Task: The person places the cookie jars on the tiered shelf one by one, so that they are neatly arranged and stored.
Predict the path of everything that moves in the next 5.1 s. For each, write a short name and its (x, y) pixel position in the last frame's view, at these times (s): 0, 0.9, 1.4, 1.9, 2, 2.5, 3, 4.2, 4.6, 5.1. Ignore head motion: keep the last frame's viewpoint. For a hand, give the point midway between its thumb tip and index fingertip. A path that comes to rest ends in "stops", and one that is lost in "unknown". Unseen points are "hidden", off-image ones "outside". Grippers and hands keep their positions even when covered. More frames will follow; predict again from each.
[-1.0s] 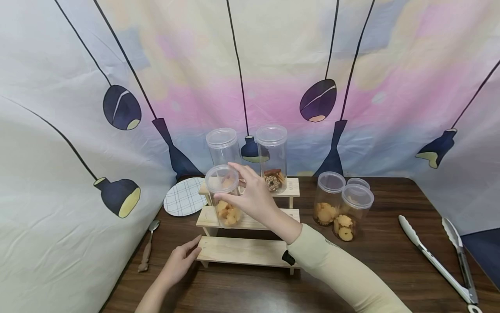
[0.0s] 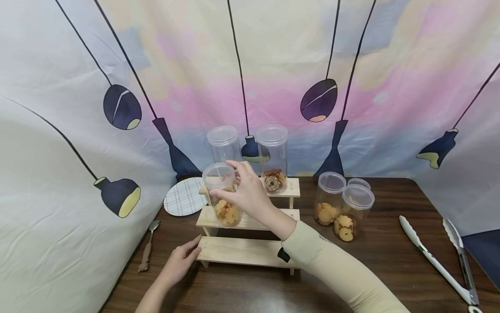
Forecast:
right hand: (212, 176) (215, 176) (221, 189) (235, 207) (240, 209) (280, 211) (328, 200) (357, 196) stops

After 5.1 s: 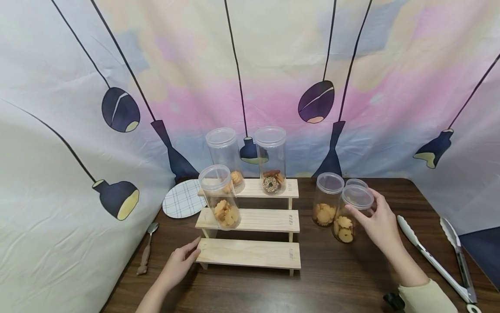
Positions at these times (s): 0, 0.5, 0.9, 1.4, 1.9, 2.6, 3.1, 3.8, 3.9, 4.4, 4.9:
tall clear jar of flower-shaped cookies: (352, 214) (354, 219) (350, 217) (344, 212) (328, 208) (306, 202) (294, 198) (276, 197) (275, 197) stops
right hand: (354, 198) (354, 200) (351, 200) (344, 194) (329, 188) (307, 184) (293, 178) (272, 177) (271, 177) (267, 177) (265, 177)

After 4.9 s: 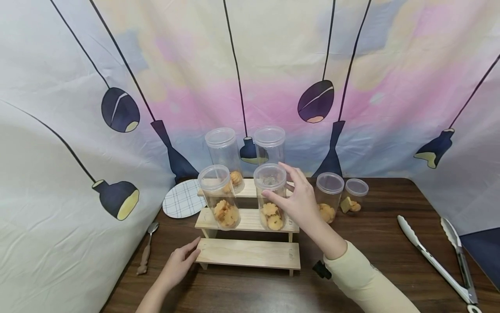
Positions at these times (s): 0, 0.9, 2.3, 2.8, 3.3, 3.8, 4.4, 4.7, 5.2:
clear jar of round brown cookies: (327, 199) (327, 199) (327, 199) (327, 200) (326, 200) (327, 201) (328, 204) (330, 206) (332, 212)
right hand: (264, 177) (291, 170) (329, 186) (328, 187) (327, 186) (328, 187) (329, 191) (330, 193) (334, 197)

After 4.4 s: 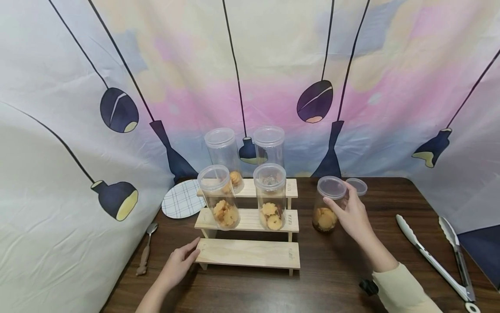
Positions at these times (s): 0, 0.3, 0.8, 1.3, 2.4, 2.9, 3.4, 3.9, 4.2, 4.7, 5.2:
clear jar of round brown cookies: (328, 203) (330, 206) (332, 212) (330, 217) (303, 235) (278, 238) (254, 240) (237, 233) (231, 232) (223, 236) (222, 236)
right hand: (329, 190) (329, 192) (333, 197) (331, 204) (300, 224) (275, 229) (252, 226) (233, 223) (225, 224) (217, 226) (215, 224)

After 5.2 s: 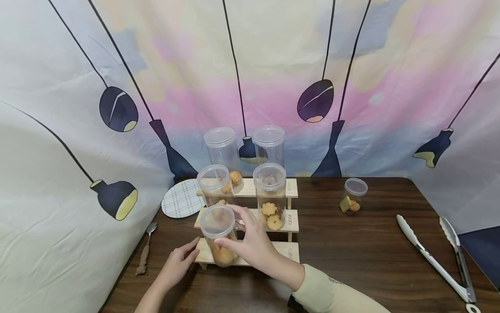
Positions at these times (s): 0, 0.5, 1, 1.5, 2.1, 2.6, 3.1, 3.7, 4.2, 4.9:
right hand: (215, 224) (210, 224) (208, 222) (208, 222) (216, 231) (240, 241) (292, 210) (329, 194) (349, 185) (354, 187)

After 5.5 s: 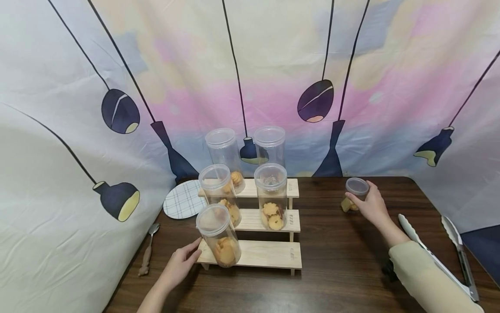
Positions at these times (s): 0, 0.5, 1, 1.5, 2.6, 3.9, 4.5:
small clear jar of biscuits: (354, 195) (354, 195) (356, 198) (353, 203) (333, 213) (308, 236) (284, 243)
right hand: (353, 187) (355, 187) (356, 189) (353, 193) (328, 203) (303, 228) (278, 236)

